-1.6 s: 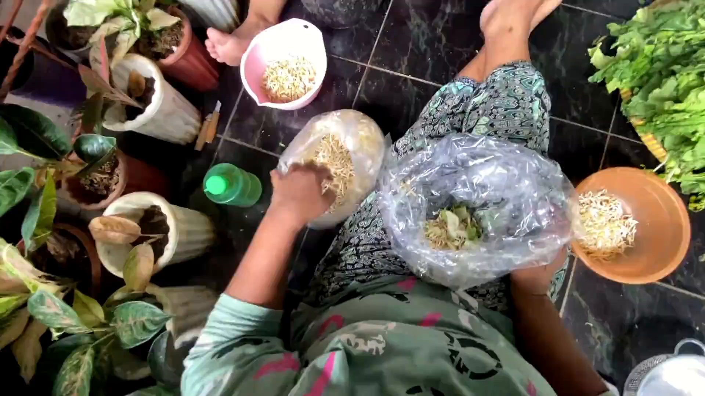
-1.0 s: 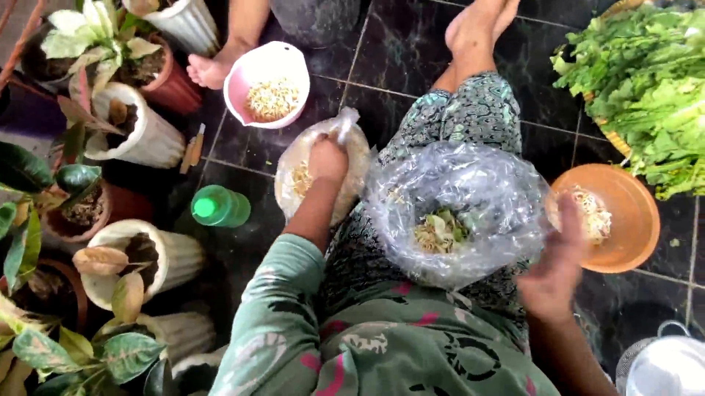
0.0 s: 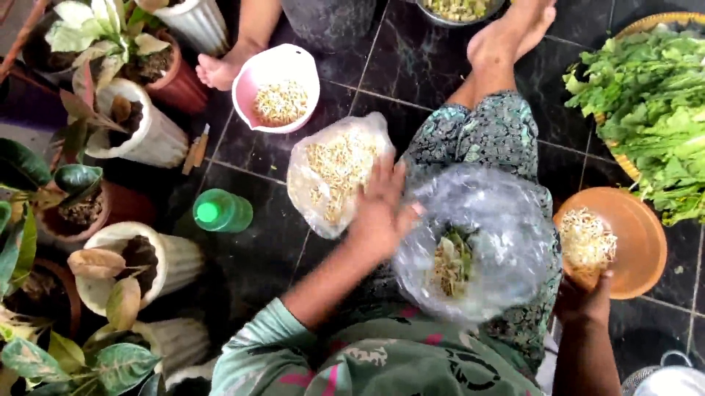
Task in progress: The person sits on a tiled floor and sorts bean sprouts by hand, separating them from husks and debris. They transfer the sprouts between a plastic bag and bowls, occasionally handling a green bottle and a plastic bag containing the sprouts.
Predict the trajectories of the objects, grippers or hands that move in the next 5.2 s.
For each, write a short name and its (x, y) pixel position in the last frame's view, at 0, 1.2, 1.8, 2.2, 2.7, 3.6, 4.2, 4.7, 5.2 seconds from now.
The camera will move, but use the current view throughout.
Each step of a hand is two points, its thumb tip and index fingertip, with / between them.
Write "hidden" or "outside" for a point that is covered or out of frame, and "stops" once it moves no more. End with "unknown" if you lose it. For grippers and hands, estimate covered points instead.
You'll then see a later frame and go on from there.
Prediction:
green plastic bottle: (225, 211) (225, 211) (225, 211) (242, 210) (402, 345) (421, 303) hidden hidden hidden
green bottle cap: (207, 212) (207, 212) (211, 211) (213, 210) (377, 330) (375, 322) (368, 278) (355, 261) (350, 225)
orange bowl of sprouts: (609, 242) (391, 87) (395, 91) stops
clear plastic bag of husks and scraps: (474, 242) (441, 196) (473, 257) stops
left hand: (422, 203)/(403, 158) (375, 212)/(384, 190) (237, 197)/(201, 187) (221, 215)/(217, 201) (392, 344)/(406, 295) (377, 322)/(383, 281) (359, 251)/(384, 269) (344, 236)/(367, 252) (330, 219)/(357, 210)
right hand: (608, 269)/(566, 271) (423, 109)/(418, 123) (647, 179)/(628, 159) (614, 321)/(581, 270) (400, 377)/(381, 287) (430, 334)/(437, 260) unknown

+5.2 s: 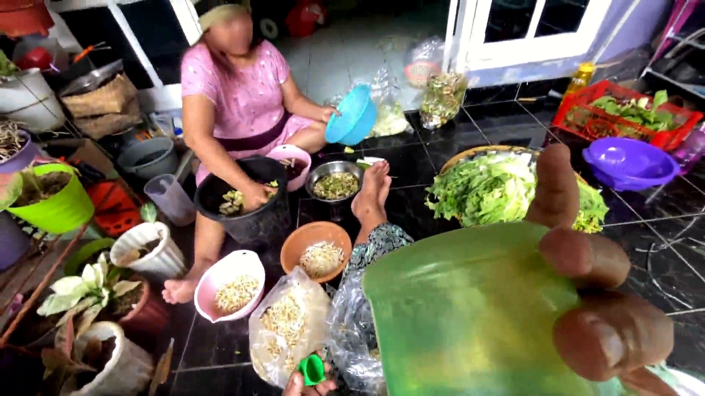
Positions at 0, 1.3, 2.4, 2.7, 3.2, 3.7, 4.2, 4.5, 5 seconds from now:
green plastic bottle: (479, 314) (345, 372) (345, 380) (341, 389) (341, 391) (339, 391) (338, 388) (336, 386) (269, 386)
green bottle cap: (313, 369) (287, 368) (289, 366) (292, 375) (290, 372) (293, 377) (292, 374) (288, 375) (239, 394)
left hand: (294, 370)/(318, 353) (312, 395)/(304, 360) outside/(312, 379) outside/(306, 388) outside/(290, 371) outside/(306, 385) outside/(297, 370) outside/(297, 367) outside/(248, 393)
right hand: outside outside/(343, 335) outside/(350, 343) outside/(340, 353) outside/(341, 356) outside/(339, 355) outside/(340, 354) outside/(340, 351) outside/(344, 342)

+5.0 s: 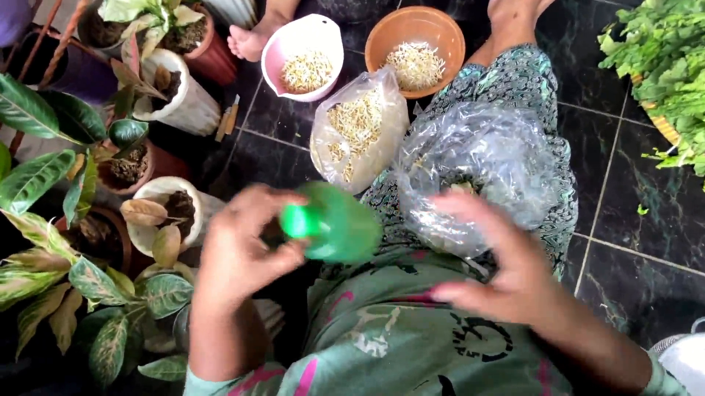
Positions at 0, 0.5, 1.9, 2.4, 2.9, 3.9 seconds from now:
green plastic bottle: (334, 224) (271, 187) (272, 193) stops
green bottle cap: (295, 221) (254, 185) (257, 193) stops
clear plastic bag of husks and scraps: (476, 176) (476, 176) (506, 191) (483, 181) (493, 178) (462, 178)
left hand: (300, 239)/(304, 204) (263, 195)/(249, 177) (446, 185)/(442, 155) (429, 178)/(421, 128) (448, 228)/(450, 225) (434, 234)/(444, 226)
right hand: (432, 288)/(436, 203) (548, 232)/(553, 201) (471, 211)/(480, 182) (483, 176)/(484, 173) (454, 234)/(452, 237) (568, 195)/(554, 218)

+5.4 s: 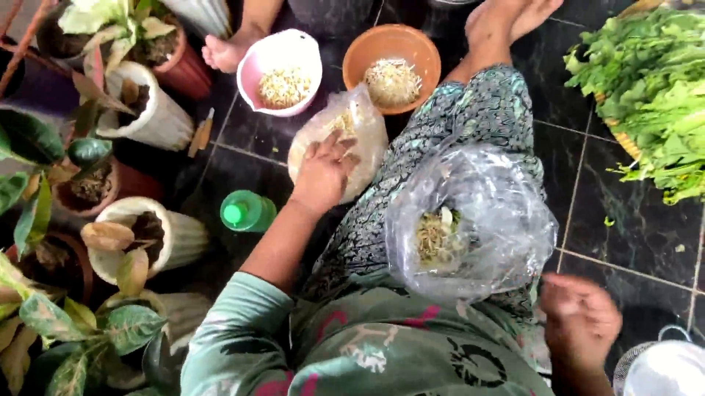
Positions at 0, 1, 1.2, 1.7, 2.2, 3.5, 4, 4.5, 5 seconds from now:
handful of bean sprouts: hidden hidden hidden (327, 141) (328, 156) (380, 218) (429, 247) (434, 255) (425, 249)
left hand: (345, 169)/(356, 161) (333, 145)/(332, 146) (350, 147)/(336, 134) (336, 137)/(335, 134) (312, 142)/(325, 147) (391, 194)/(394, 201) (438, 214)/(449, 215) (452, 223)/(461, 203) (434, 220)/(454, 217)
right hand: (558, 301)/(552, 282) (562, 251)/(534, 268) (562, 254)/(534, 271) (562, 253)/(533, 273) (560, 252)/(531, 267) (578, 261)/(581, 249) (450, 229)/(457, 227) (472, 215)/(470, 212) (486, 222)/(475, 216)

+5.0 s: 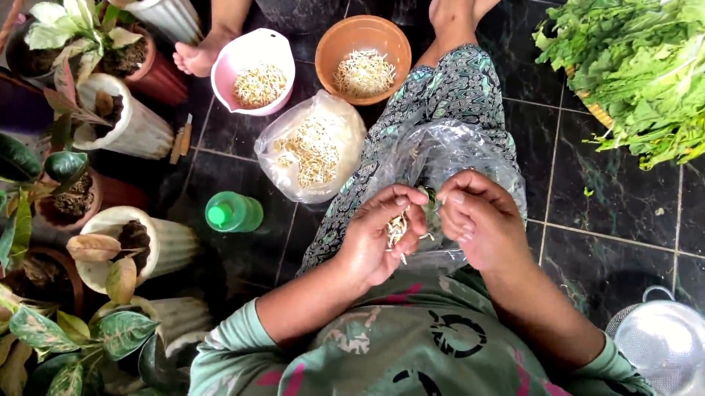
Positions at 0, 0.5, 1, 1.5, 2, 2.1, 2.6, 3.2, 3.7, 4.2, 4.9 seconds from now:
handful of bean sprouts: (397, 229) (403, 247) (405, 240) (381, 219) (392, 221) (397, 227) (401, 240) (392, 221) (388, 215) (391, 217) (401, 238)
left hand: (403, 200)/(422, 196) (416, 224)/(429, 179) (399, 200)/(432, 180) (364, 182)/(397, 176) (381, 186)/(405, 181) (396, 194)/(416, 193) (422, 211)/(418, 211) (386, 189)/(399, 196) (368, 186)/(389, 185) (373, 188)/(394, 186) (422, 213)/(428, 204)
right hand: (451, 197)/(441, 192) (429, 228)/(419, 207) (440, 210)/(432, 207) (463, 199)/(452, 210) (424, 221)/(422, 217) (430, 219)/(427, 215) (427, 213)/(428, 213) (464, 201)/(463, 224) (400, 236)/(399, 220) (407, 236)/(402, 225) (428, 209)/(424, 201)

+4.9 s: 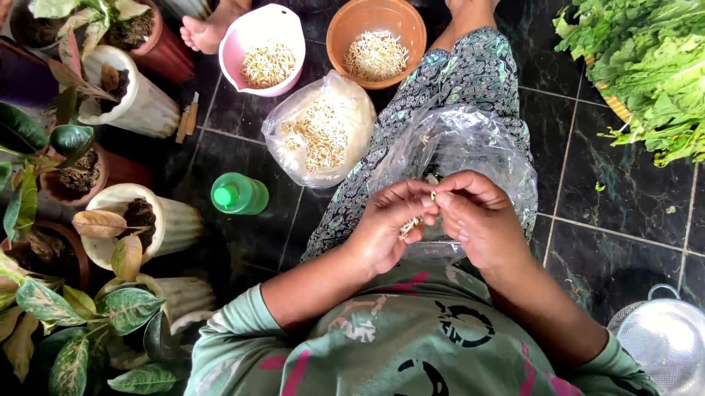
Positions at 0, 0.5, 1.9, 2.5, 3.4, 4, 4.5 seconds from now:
handful of bean sprouts: (410, 225) (416, 227) (397, 202) (401, 206) (406, 222) (409, 200) (410, 202)
left hand: (433, 200)/(438, 191) (439, 202)/(442, 201) (372, 166)/(411, 152) (385, 172)/(423, 156) (428, 193)/(427, 188) (439, 204)/(431, 201) (441, 203)/(438, 199)
right hand: (439, 197)/(435, 188) (444, 195)/(443, 190) (437, 209)/(437, 200) (430, 207)/(420, 197) (446, 199)/(437, 199) (447, 208)/(444, 205) (445, 203)/(450, 201)

